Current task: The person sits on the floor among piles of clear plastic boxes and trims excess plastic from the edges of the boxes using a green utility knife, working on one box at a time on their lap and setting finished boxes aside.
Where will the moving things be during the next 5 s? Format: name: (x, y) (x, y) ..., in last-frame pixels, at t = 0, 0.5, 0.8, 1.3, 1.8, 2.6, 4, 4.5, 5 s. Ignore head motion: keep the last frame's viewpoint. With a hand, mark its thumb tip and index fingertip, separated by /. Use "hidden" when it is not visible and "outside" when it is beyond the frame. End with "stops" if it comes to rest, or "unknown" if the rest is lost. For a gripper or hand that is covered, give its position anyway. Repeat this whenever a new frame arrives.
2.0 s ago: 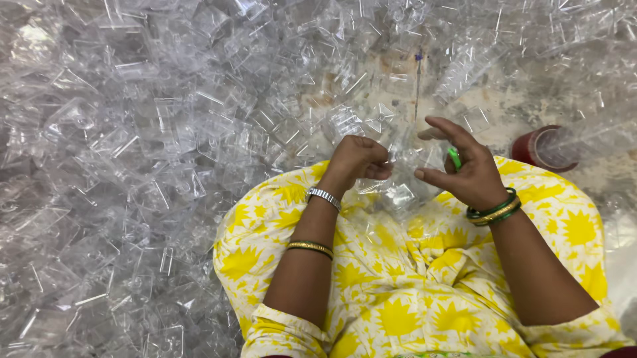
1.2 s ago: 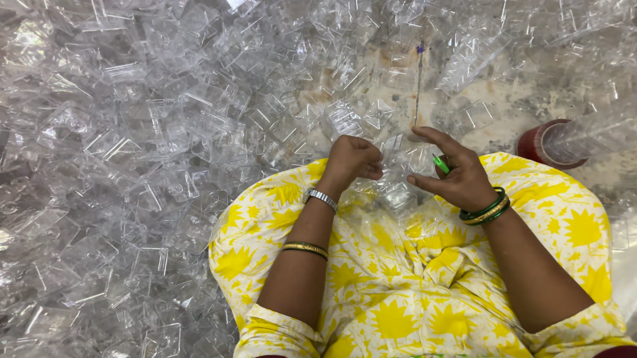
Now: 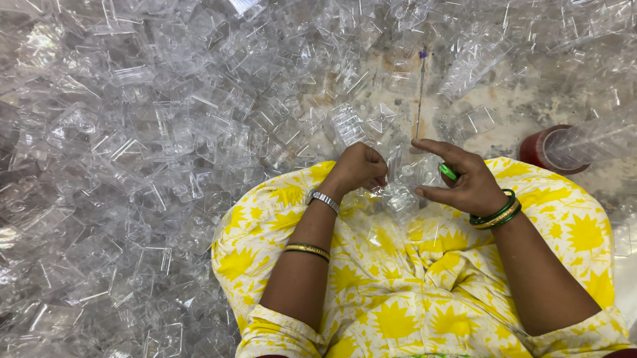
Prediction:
green utility knife: (448, 172) (449, 172) (446, 173) (445, 174) (475, 143) (509, 107) (450, 155) (454, 150) (461, 147)
clear plastic box: hidden hidden hidden hidden hidden hidden (412, 157) (407, 140) (408, 151)
left hand: (385, 170)/(386, 176) (386, 168)/(385, 172) (381, 167)/(380, 173) (377, 163)/(377, 171) (350, 132)/(349, 122) (346, 139)/(348, 115) (394, 150)/(394, 155) (397, 148)/(386, 152) (396, 147)/(384, 149)
right hand: (419, 193)/(416, 144) (422, 193)/(420, 139) (419, 192)/(417, 140) (411, 191)/(419, 136) (510, 118)/(556, 102) (496, 112)/(505, 111) (436, 138)/(435, 143) (424, 146)/(428, 142) (423, 146)/(429, 141)

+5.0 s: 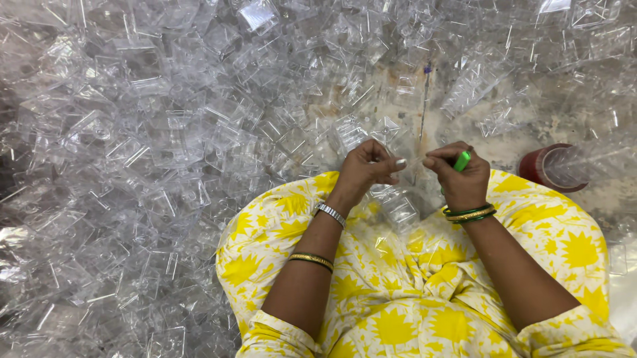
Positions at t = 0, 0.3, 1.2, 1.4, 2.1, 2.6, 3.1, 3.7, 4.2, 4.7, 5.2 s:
green utility knife: (462, 162) (453, 163) (421, 166) (434, 170) (427, 174) (432, 174) (440, 174) (455, 163) (399, 198) (395, 205) (401, 202)
clear plastic box: (410, 164) (400, 161) (383, 153) (390, 150) (386, 164) (389, 166) (399, 162) (399, 167) (375, 177) (372, 175) (370, 175)
left hand: (399, 160)/(387, 161) (388, 162)/(384, 148) (386, 173)/(374, 132) (386, 168)/(366, 142) (375, 165)/(376, 159) (377, 166)/(378, 158) (387, 161)/(388, 151) (387, 166)/(386, 158) (363, 169)/(362, 166) (363, 172)/(359, 158) (356, 166)/(350, 152)
right hand: (425, 160)/(431, 155) (421, 160)/(426, 155) (398, 165)/(426, 172) (403, 169)/(417, 153) (408, 165)/(399, 157) (412, 166)/(405, 158) (424, 162)/(415, 155) (423, 165)/(421, 156) (399, 195)/(386, 182) (400, 202)/(385, 186) (402, 196)/(389, 181)

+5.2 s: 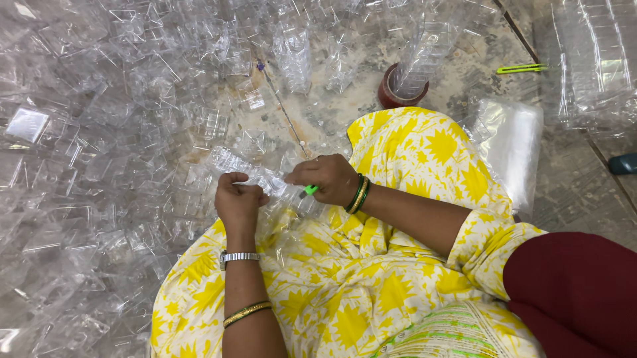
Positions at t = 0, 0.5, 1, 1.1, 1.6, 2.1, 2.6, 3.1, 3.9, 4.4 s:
green utility knife: (310, 190) (309, 192) (319, 166) (322, 160) (326, 166) (317, 177) (313, 179) (305, 184) (317, 167) (319, 162)
clear plastic box: (273, 184) (279, 185) (273, 176) (275, 167) (281, 174) (275, 180) (274, 177) (269, 177) (278, 161) (273, 159)
left hand: (258, 183)/(246, 175) (267, 185)/(272, 186) (255, 177)/(261, 166) (260, 177)/(263, 167) (260, 175)/(266, 176) (249, 171)/(260, 176) (251, 163)/(255, 154) (248, 164)/(245, 157) (261, 157)/(262, 157) (253, 154)/(255, 155)
right hand: (309, 184)/(287, 181) (308, 185)/(288, 183) (296, 173)/(291, 167) (295, 169)/(291, 164) (301, 155)/(296, 158) (295, 158)/(288, 161) (287, 160)/(286, 163) (275, 175)/(271, 174) (285, 164)/(285, 163) (289, 162)/(288, 159)

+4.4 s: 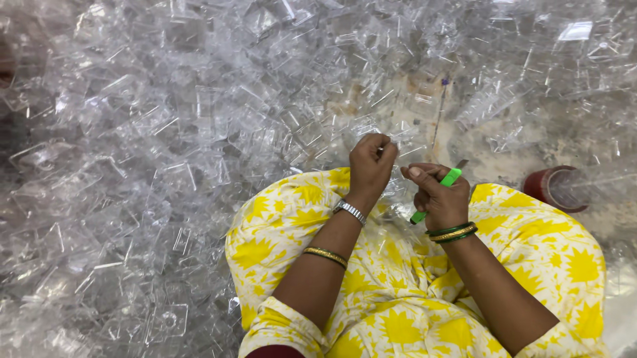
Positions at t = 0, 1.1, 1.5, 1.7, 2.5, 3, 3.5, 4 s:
green utility knife: (440, 191) (454, 193) (463, 189) (461, 188) (462, 188) (464, 189) (476, 186) (501, 179)
clear plastic box: (403, 159) (422, 158) (418, 158) (420, 160) (430, 151) (433, 152) (437, 153) (440, 160)
left hand: (391, 143)/(391, 144) (408, 148)/(403, 150) (390, 130)/(391, 156) (406, 145)/(408, 157) (412, 146)/(407, 153) (413, 150)/(409, 151) (417, 159)/(408, 164) (422, 170)/(418, 173)
right hand: (416, 171)/(414, 169) (440, 169)/(437, 170) (442, 170)/(440, 164) (436, 173)/(435, 165) (445, 170)/(443, 165) (443, 172)/(441, 168) (448, 171)/(446, 167) (463, 173)/(460, 165)

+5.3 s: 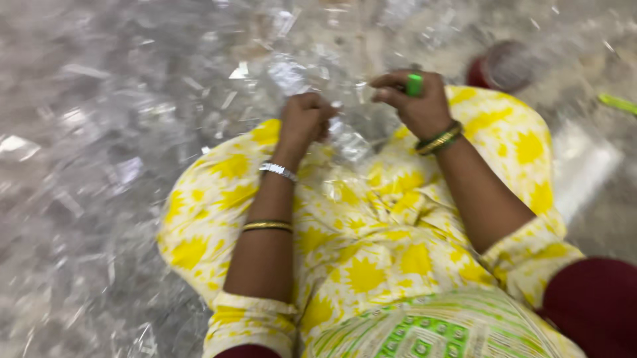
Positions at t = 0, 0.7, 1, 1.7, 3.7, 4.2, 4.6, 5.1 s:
green utility knife: (414, 85) (449, 39) (462, 22) (386, 75) hidden (360, 39) (313, 17) (327, 42)
left hand: (336, 109)/(331, 114) (312, 93)/(309, 97) (309, 91)/(308, 104) (310, 82)/(305, 77) (291, 82)/(304, 84) (298, 89)/(311, 105) (313, 90)/(317, 99) (319, 88)/(321, 95)

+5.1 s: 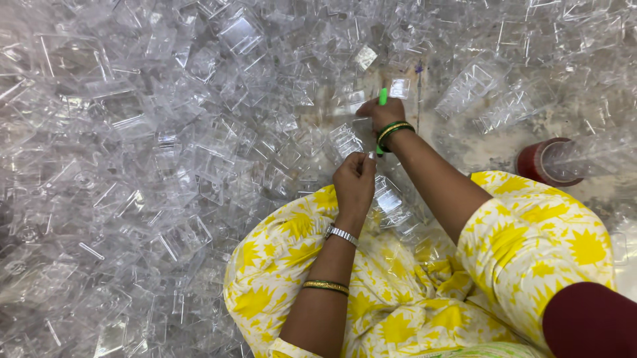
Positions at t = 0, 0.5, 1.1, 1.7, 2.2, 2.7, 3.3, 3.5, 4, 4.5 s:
green utility knife: (382, 114) (452, 178) (439, 166) (443, 164) (424, 166) (406, 168) (393, 171) (394, 167) (414, 187) (417, 166)
clear plastic box: (356, 111) (404, 166) (396, 174) (389, 180) (372, 172) (375, 182) (360, 174) (362, 172) (377, 166) (377, 171)
left hand: (372, 155)/(372, 161) (387, 157)/(373, 142) (406, 189)/(393, 147) (380, 157)/(383, 153) (359, 153)/(367, 168) (365, 162)/(372, 176) (343, 153)/(347, 158) (344, 154)/(349, 160) (349, 147)/(354, 156) (353, 150)/(362, 162)
right hand: (363, 105)/(362, 107) (426, 164)/(420, 161) (411, 170)/(408, 171) (410, 167)/(407, 166) (422, 158)/(410, 166) (409, 164)/(411, 170) (396, 167)/(390, 179) (399, 161)/(392, 176) (406, 159)/(402, 175) (420, 154)/(407, 165)

